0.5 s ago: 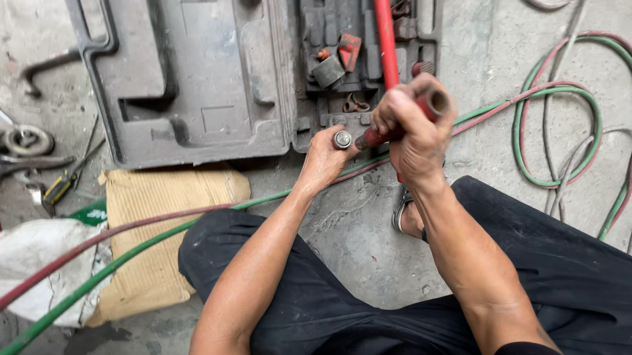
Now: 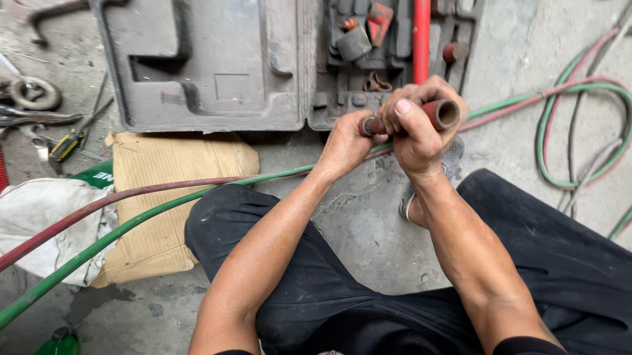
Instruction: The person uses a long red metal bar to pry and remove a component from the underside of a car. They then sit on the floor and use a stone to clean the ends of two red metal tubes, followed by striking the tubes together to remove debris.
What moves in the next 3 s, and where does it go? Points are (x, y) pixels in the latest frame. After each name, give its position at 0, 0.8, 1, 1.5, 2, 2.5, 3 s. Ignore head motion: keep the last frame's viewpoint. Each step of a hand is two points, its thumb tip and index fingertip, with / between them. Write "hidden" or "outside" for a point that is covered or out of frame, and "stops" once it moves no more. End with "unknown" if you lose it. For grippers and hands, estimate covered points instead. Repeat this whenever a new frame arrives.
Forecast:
red metal tube: (411, 119) (407, 125) (469, 139) (480, 131) (448, 131) (407, 118) (396, 163)
red metal tube with silver end: (363, 128) (363, 136) (369, 137) (368, 136) (369, 133) (366, 131) (354, 148)
left hand: (385, 135)/(376, 131) (384, 147)/(381, 138) (382, 148)/(371, 144) (380, 147)/(373, 139) (382, 144)/(371, 137) (383, 140)/(382, 129) (384, 159)/(382, 148)
right hand: (402, 107)/(410, 115) (394, 109)/(403, 117) (443, 132)/(451, 132) (452, 127)/(463, 129) (432, 128)/(440, 129) (394, 109)/(406, 113) (393, 160)/(403, 162)

